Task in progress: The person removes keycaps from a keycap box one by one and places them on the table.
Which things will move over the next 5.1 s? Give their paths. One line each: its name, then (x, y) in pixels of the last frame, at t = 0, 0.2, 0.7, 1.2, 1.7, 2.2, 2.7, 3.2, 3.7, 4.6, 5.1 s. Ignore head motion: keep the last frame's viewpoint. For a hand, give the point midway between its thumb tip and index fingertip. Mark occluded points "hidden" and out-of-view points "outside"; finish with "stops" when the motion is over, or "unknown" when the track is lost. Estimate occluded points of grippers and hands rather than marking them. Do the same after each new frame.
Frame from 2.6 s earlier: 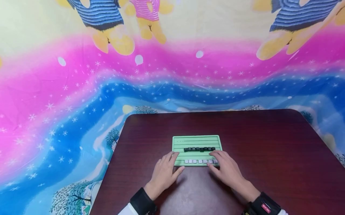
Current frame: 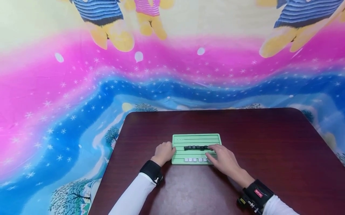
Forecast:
right hand: (209, 152) (208, 152) (207, 152) (209, 152) (211, 151) (216, 152) (217, 156) (216, 159) (216, 160) (215, 157) (209, 159)

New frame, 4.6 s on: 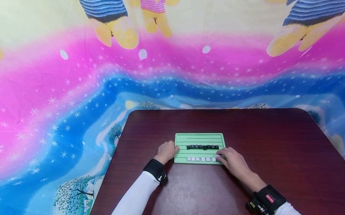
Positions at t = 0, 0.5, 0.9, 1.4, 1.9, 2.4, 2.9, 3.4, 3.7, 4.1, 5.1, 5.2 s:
white keycap: (218, 156) (212, 157) (206, 159) (199, 161) (192, 164) (186, 168) (182, 170) (179, 171) stops
right hand: (218, 157) (212, 159) (206, 161) (199, 163) (192, 165) (186, 169) (181, 171) (179, 172) stops

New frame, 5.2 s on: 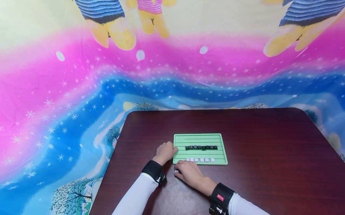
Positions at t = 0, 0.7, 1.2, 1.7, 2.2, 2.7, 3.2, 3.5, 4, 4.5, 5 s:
right hand: (176, 173) (177, 171) (178, 169) (181, 167) (184, 165) (189, 162) (195, 159) (197, 158) (202, 158) (204, 156) (208, 155)

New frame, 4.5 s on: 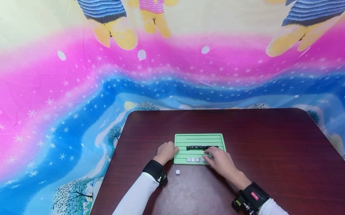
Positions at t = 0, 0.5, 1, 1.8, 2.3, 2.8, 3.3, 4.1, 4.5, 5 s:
right hand: (205, 156) (209, 155) (213, 154) (214, 159) (214, 160) (214, 161) (214, 161) (213, 159) (212, 159) (210, 160)

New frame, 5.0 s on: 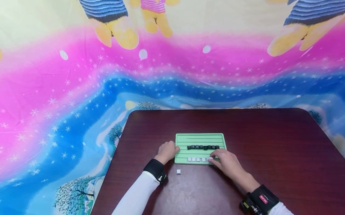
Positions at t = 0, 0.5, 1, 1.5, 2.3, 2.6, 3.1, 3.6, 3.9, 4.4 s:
white keycap: (210, 159) (207, 159) (204, 161) (200, 164) (193, 169) (191, 170) (188, 170) (186, 172) stops
right hand: (211, 160) (208, 161) (205, 162) (200, 165) (194, 172) (191, 172) (188, 172) (186, 174) (185, 175) (184, 175)

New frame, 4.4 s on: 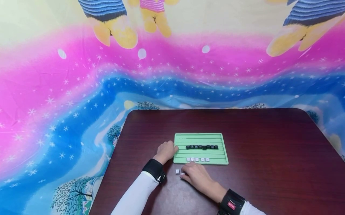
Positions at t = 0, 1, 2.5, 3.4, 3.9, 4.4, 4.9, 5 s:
right hand: (183, 175) (182, 175) (184, 170) (190, 165) (193, 164) (196, 162) (199, 161) (200, 161)

